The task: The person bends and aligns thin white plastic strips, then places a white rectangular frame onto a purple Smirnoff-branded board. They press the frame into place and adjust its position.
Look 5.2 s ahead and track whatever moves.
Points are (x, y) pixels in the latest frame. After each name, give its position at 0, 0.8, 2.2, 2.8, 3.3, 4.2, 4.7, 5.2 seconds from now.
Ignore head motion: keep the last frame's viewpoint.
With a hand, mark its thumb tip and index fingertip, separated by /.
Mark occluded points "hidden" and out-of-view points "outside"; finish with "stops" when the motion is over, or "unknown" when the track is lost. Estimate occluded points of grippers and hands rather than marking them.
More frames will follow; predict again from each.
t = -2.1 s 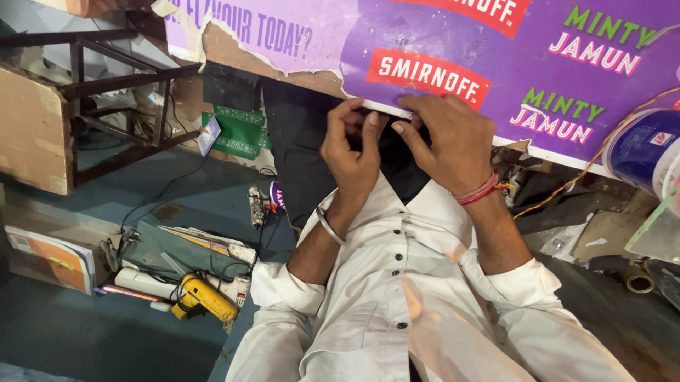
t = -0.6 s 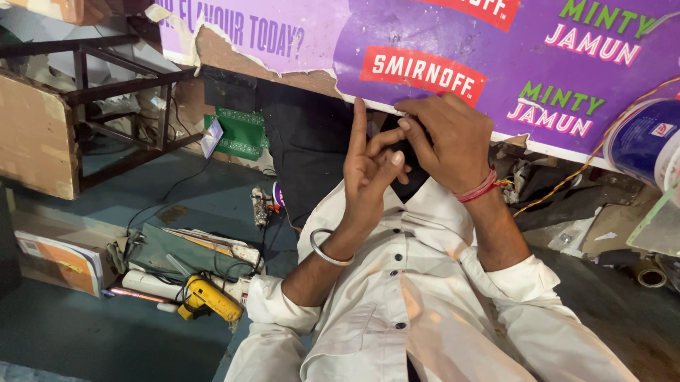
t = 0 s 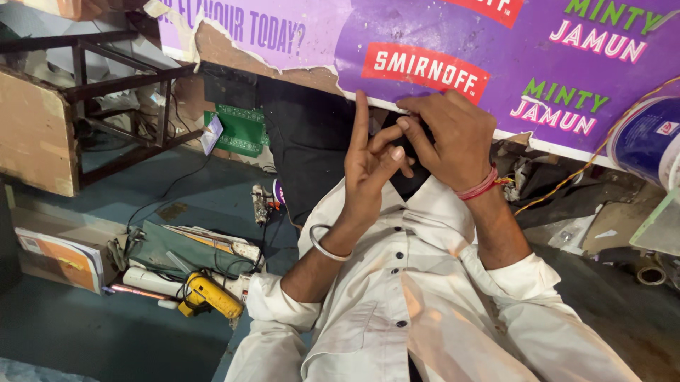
left hand: (399, 151)/(358, 97) (398, 143)/(367, 89) (391, 154)/(353, 104) (390, 153)/(353, 106) (391, 152)/(354, 105) (322, 152)/(333, 112) (359, 213)/(357, 142) (386, 219)/(397, 168)
right hand: (402, 118)/(404, 105) (403, 118)/(404, 106) (377, 80)/(384, 75) (365, 91)/(372, 84) (405, 56)/(414, 54) (355, 201)/(346, 183) (361, 245)/(349, 177) (359, 261)/(328, 227)

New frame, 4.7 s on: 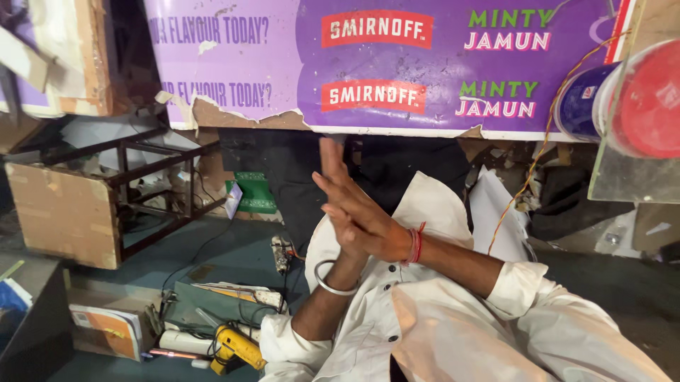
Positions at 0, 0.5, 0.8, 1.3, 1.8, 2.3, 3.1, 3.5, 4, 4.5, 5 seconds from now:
grey folding cardboard panel with white border: hidden outside outside outside outside outside (472, 57) outside outside (295, 17) (283, 15)
left hand: (334, 204)/(327, 152) (358, 205)/(363, 166) (378, 201)/(363, 160) (397, 160)/(399, 152) (404, 148)/(408, 142) (437, 132)/(449, 99) (237, 148)/(209, 90) (43, 61)/outside (57, 20)/outside outside outside
right hand: (339, 228)/(319, 176) (338, 242)/(308, 218) (356, 225)/(374, 152) (673, 182)/outside (644, 203)/outside (471, 193)/(470, 169) (513, 18)/outside outside outside outside outside

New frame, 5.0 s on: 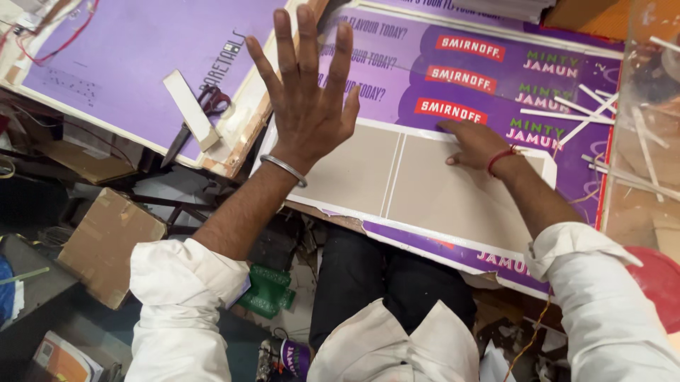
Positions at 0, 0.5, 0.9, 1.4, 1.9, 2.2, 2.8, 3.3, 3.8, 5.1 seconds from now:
left hand: (347, 88)/(340, 38) (369, 110)/(370, 56) (434, 152)/(441, 102) (439, 173)/(444, 149) (448, 195)/(442, 147) (447, 196)/(440, 148) (453, 192)/(443, 149) (450, 198)/(441, 151) (365, 175)/(375, 132) (340, 170)/(307, 106)
right hand: (446, 162)/(439, 122) (458, 164)/(454, 116) (460, 178)/(463, 133) (456, 184)/(458, 141) (454, 185)/(459, 156) (472, 189)/(507, 153) (450, 185)/(467, 160) (474, 196)/(525, 171) (473, 192)/(490, 152) (372, 165)/(377, 139)

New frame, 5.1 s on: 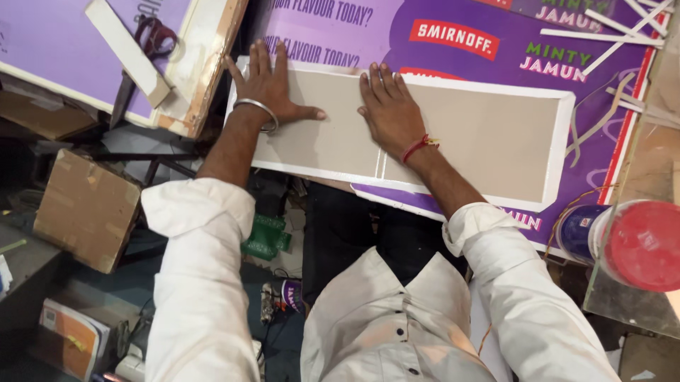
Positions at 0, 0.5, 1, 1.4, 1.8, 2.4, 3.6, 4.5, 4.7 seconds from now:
grey folding cardboard panel with white border: (382, 127) (387, 129) (388, 121) (389, 127) (395, 134) (390, 128) (395, 145) (319, 79) (296, 59)
left hand: (324, 118)/(277, 37) (364, 105)/(353, 55) (354, 99)/(311, 50) (379, 137)/(354, 91) (404, 170)/(384, 122) (403, 169)/(382, 120) (300, 190)/(302, 188) (132, 272)/(72, 217) (221, 257)/(205, 243)
right hand: (361, 109)/(366, 77) (358, 110)/(371, 70) (387, 109)/(395, 78) (397, 109)/(411, 76) (435, 102)/(469, 71) (504, 95)/(560, 74) (375, 136)/(366, 91) unknown

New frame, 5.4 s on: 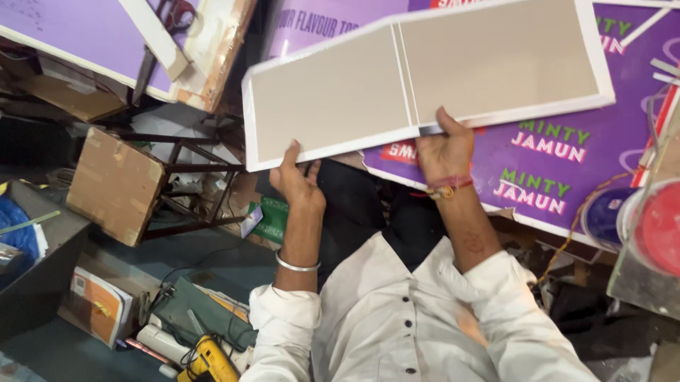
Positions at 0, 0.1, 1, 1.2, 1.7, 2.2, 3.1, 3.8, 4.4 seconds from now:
grey folding cardboard panel with white border: (405, 76) (414, 84) (386, 79) (397, 84) (379, 105) (387, 103) (384, 110) stops
left hand: (295, 140)/(287, 140) (298, 147)/(284, 142) (352, 86)/(330, 53) (471, 87)/(471, 16) (473, 108)/(486, 73) (478, 110)/(491, 73) (479, 161)/(483, 96) (428, 121)/(456, 52) (402, 103)/(410, 56)
right hand: (444, 109)/(455, 95) (448, 112)/(444, 99) (502, 153)/(524, 140) (504, 175)/(519, 163) (489, 215)/(478, 210) (490, 114)/(532, 53) (488, 135)/(525, 102) (465, 130)/(502, 90) (399, 106)/(425, 60)

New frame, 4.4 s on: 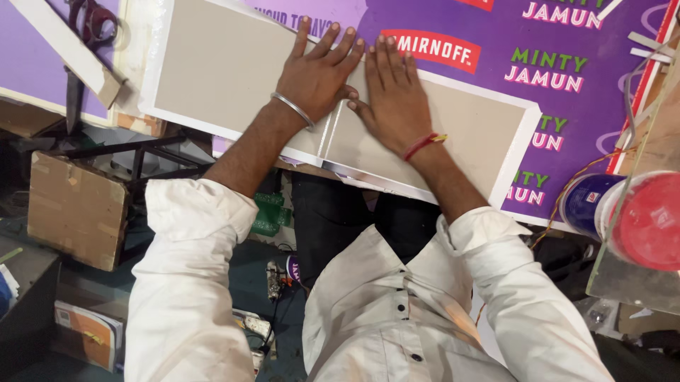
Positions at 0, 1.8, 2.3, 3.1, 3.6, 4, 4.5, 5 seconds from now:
left hand: (355, 95)/(359, 41) (275, 78)/(239, 27) unknown
right hand: (351, 101)/(375, 47) (347, 99)/(365, 53) (348, 100)/(366, 55) (350, 98)/(365, 54) (355, 97)/(359, 66) (358, 91)/(364, 74) (413, 95)/(431, 49) (464, 161)/(450, 129)

